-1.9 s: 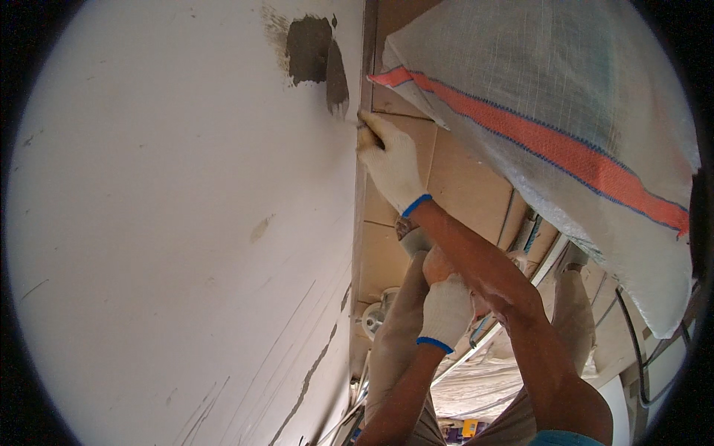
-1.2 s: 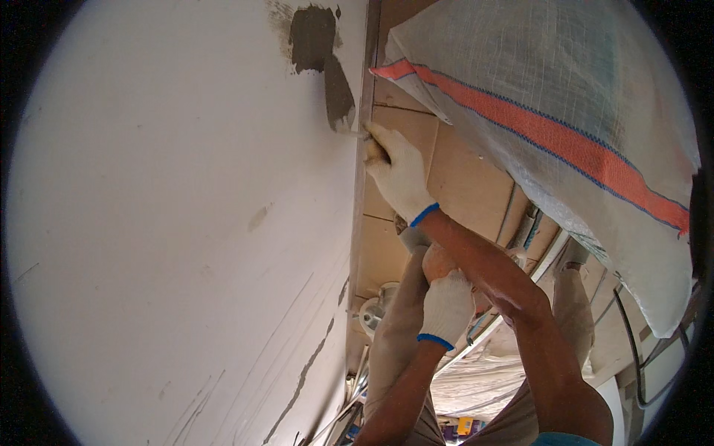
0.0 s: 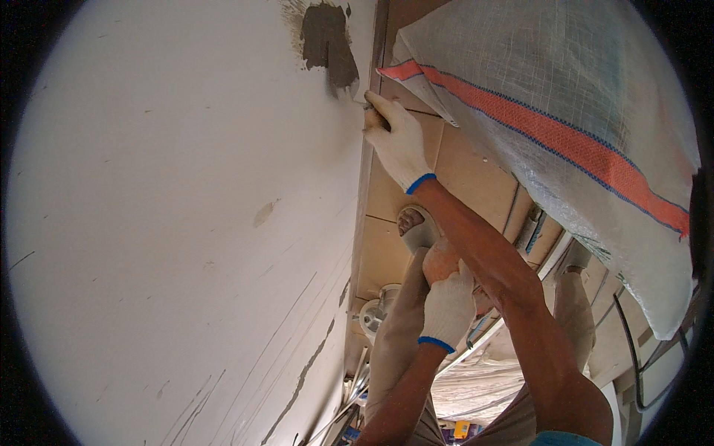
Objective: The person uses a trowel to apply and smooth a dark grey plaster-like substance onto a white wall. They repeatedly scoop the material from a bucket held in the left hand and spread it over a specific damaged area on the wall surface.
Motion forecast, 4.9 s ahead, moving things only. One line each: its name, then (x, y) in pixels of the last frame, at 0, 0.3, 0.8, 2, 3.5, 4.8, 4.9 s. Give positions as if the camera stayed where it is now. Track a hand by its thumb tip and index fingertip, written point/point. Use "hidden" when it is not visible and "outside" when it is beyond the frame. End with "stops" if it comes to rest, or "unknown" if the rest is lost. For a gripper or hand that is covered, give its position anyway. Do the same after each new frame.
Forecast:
pointed metal trowel with wooden handle: (345, 78) (350, 75) (336, 103) (354, 86) (347, 74) (347, 54) (345, 54)
orange plaster bucket: (455, 270) (455, 270) (456, 272) (455, 266) (451, 261) stops
left hand: (468, 292)/(463, 285) (469, 291)/(465, 279) (469, 292)/(464, 290) (467, 291)/(463, 270) (464, 289)/(459, 260) stops
right hand: (368, 121)/(367, 96) (372, 123)/(373, 94) (368, 149)/(365, 118) (379, 135)/(376, 104) (375, 118)/(372, 89) (379, 95)/(371, 66) (378, 93)/(370, 64)

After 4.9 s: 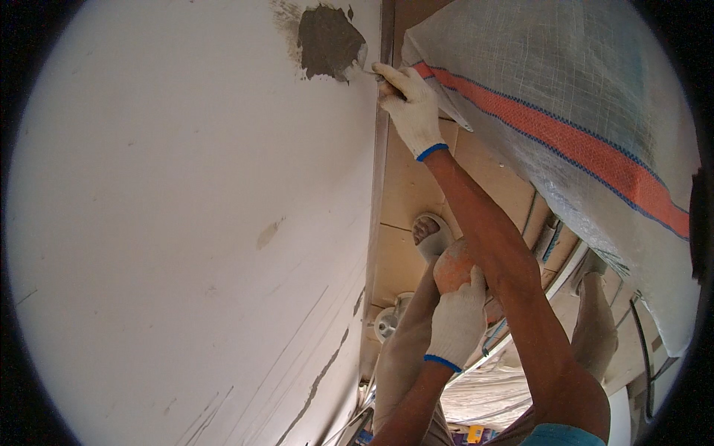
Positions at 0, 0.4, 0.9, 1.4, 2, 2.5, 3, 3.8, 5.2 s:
pointed metal trowel with wooden handle: (351, 59) (352, 48) (355, 41) (357, 44) (367, 90) (355, 61) (361, 85) (361, 106) (416, 132)
orange plaster bucket: (464, 270) (463, 268) (462, 267) (463, 268) (468, 271) (477, 274) (480, 276) (478, 287) (491, 296)
left hand: (478, 302)/(475, 269) (477, 301)/(474, 267) (478, 303)/(472, 266) (478, 302)/(473, 268) (484, 303)/(481, 271) (490, 305)/(487, 275) (491, 306)/(488, 281) (490, 312)/(488, 300) (476, 303)/(470, 273)
right hand: (388, 99)/(378, 68) (389, 91)/(378, 59) (386, 80)/(379, 50) (383, 80)/(378, 56) (400, 126)/(396, 102) (387, 107)/(382, 84) (393, 124)/(388, 104) (393, 151)/(389, 127) (456, 204)/(442, 160)

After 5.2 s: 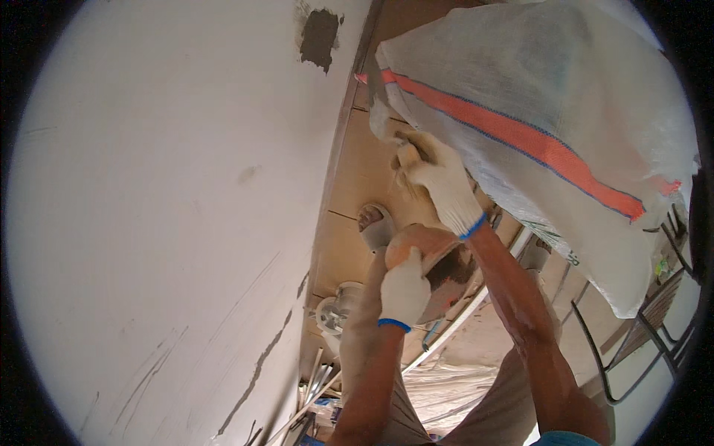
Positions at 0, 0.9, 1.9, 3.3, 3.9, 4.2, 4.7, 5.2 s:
pointed metal trowel with wooden handle: (379, 114) (449, 259) (429, 262) (353, 74) (347, 70) (345, 62) (341, 61) (335, 70)
orange plaster bucket: (433, 271) (440, 254) (437, 254) (430, 267) (426, 270) (421, 266) stops
left hand: (419, 277)/(413, 250) (407, 273)/(403, 260) (406, 274)/(400, 257) (407, 279)/(394, 253) (416, 283)/(409, 258) (413, 281)/(405, 253) stops
right hand: (405, 172)/(396, 140) (478, 262)/(475, 255) (459, 274)/(451, 271) (380, 121)/(379, 89) (368, 111)/(373, 86) (368, 105)/(371, 81) (366, 102)/(368, 80) (352, 111)/(357, 87)

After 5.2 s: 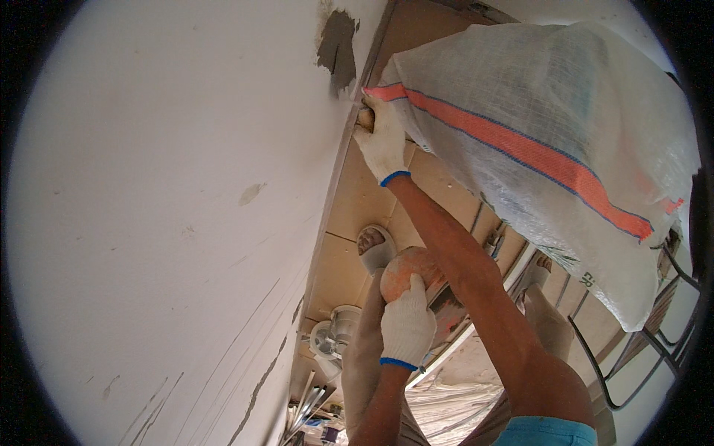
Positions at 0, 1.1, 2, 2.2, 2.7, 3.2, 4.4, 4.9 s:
pointed metal trowel with wooden handle: (344, 80) (339, 96) (333, 93) (346, 103) (342, 71) (326, 107) (328, 122) (308, 128)
right hand: (360, 125)/(367, 100) (361, 138)/(365, 112) (356, 143)/(360, 112) (367, 145)/(371, 116) (358, 122)/(366, 93) (350, 154)/(356, 121) (353, 168)/(358, 135) (341, 177)/(341, 144)

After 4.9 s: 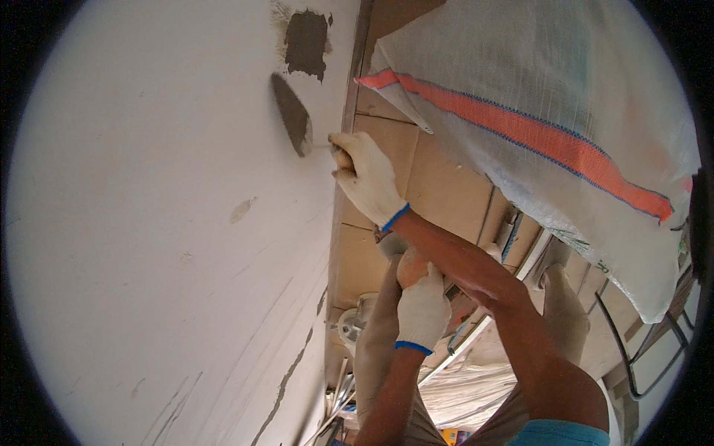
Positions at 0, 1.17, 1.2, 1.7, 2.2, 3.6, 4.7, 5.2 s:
pointed metal trowel with wooden handle: (300, 132) (320, 88) (318, 86) (302, 77) (297, 114) (331, 129) (317, 123) (313, 121)
left hand: (440, 294)/(433, 266) (448, 297)/(442, 295) (448, 297)/(442, 295) (447, 297)/(440, 295) (447, 296)/(441, 294) (448, 293)/(441, 264) (451, 299)/(445, 297) (451, 295)/(444, 297)
right hand: (341, 174)/(335, 142) (338, 143)/(345, 111) (336, 142)/(344, 109) (322, 134)/(329, 101) (331, 161)/(330, 127) (365, 169)/(358, 138) (335, 172)/(337, 141) (338, 174)/(337, 139)

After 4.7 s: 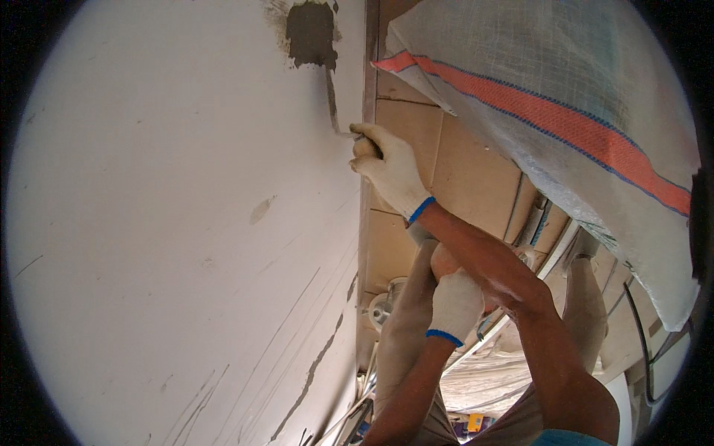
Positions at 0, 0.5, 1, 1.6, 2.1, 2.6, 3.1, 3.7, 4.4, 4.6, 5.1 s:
pointed metal trowel with wooden handle: (334, 114) (329, 112) (346, 89) (341, 100) (341, 107) (332, 95) (320, 94) (309, 99) (555, 331) (560, 346) (458, 199)
orange plaster bucket: (462, 272) (461, 268) (462, 265) (457, 266) (456, 266) (459, 266) (461, 265) (469, 270) (486, 286) (477, 303) (404, 372)
left hand: (476, 288)/(470, 286) (477, 284)/(469, 286) (477, 285)/(471, 282) (475, 286)/(468, 283) (474, 286)/(468, 283) (475, 287)/(469, 284) (476, 287)/(470, 285) (479, 282)/(475, 281) (458, 311)/(449, 295) (444, 335)/(437, 317) (395, 411)/(386, 395)
right hand: (356, 162)/(356, 131) (358, 165)/(355, 129) (364, 143)/(368, 109) (363, 152)/(367, 120) (364, 156)/(365, 124) (357, 150)/(358, 115) (349, 153)/(349, 116) (345, 158)/(343, 119) (569, 393)/(557, 350) (578, 403)/(566, 355) (509, 277)/(504, 216)

